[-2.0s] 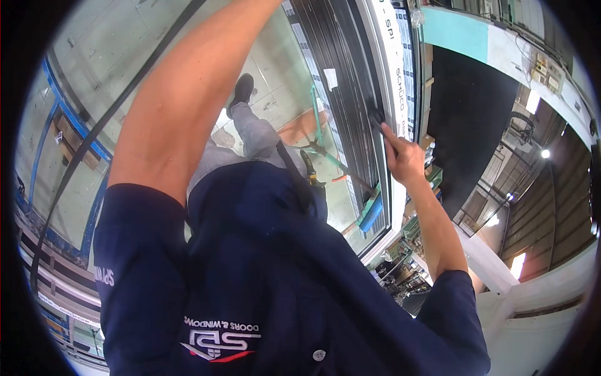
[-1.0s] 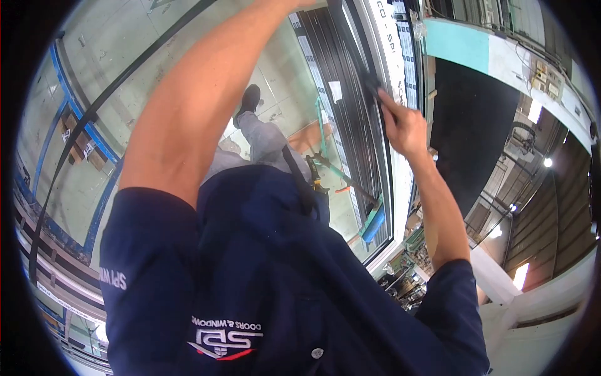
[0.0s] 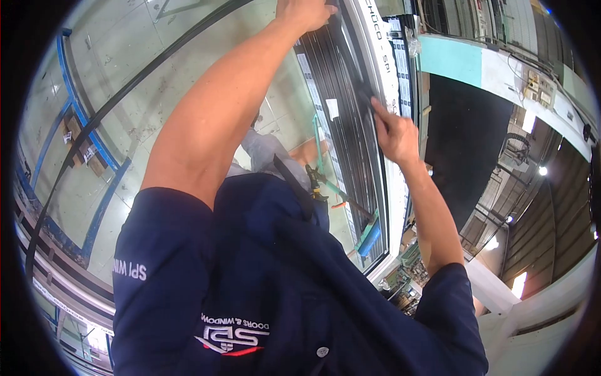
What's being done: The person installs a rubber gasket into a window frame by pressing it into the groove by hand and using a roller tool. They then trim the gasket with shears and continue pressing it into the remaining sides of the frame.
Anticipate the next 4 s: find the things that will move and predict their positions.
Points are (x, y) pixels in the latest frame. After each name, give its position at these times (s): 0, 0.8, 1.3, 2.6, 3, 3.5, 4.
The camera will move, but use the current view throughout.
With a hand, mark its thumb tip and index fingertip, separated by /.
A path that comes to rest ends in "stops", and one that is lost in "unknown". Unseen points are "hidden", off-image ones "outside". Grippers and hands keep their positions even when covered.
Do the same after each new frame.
black hand roller tool: (371, 101) (368, 93) (370, 99) (383, 134) (432, 48) (418, 43) (419, 41)
long black rubber gasket strip: (202, 26) (238, 19) outside outside outside outside outside
left hand: (333, 8)/(319, 2) (335, 10)/(321, 5) (336, 8)/(322, 2) (339, 3)/(320, 3) (346, 27)/outside (316, 27)/(311, 27) (323, 38)/(320, 28)
right hand: (380, 121)/(374, 104) (378, 113)/(372, 95) (377, 107)/(370, 90) (395, 144)/(390, 128) (431, 60)/(434, 51) (418, 54)/(420, 44) (419, 51)/(421, 42)

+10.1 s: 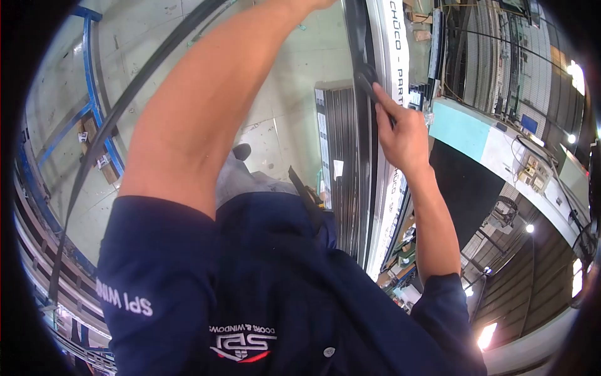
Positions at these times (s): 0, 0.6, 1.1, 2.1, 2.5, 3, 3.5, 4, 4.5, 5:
black hand roller tool: hidden (374, 105) (369, 55) (363, 18) (358, 7) (369, 32) (372, 41) (361, 16) (360, 6) outside
long black rubber gasket strip: hidden outside outside outside outside outside outside outside outside (178, 13)

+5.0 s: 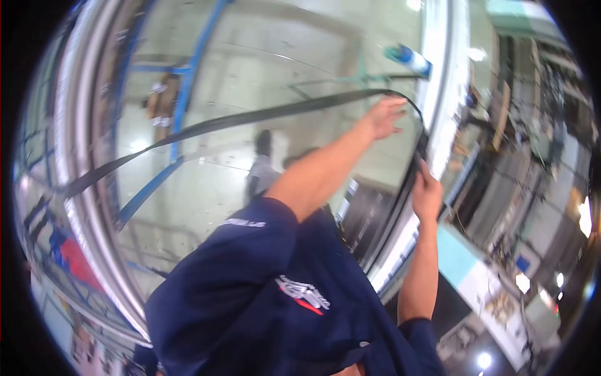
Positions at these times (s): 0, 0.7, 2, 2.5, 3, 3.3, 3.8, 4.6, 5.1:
black hand roller tool: (420, 164) (432, 137) hidden hidden hidden hidden outside outside (429, 53)
long black rubber gasket strip: (329, 101) (101, 86) hidden hidden hidden hidden outside (442, 8) outside
left hand: (402, 100)/(402, 99) (59, 99)/(72, 74) unknown
right hand: (420, 174)/(423, 161) (410, 145)/(409, 144) unknown

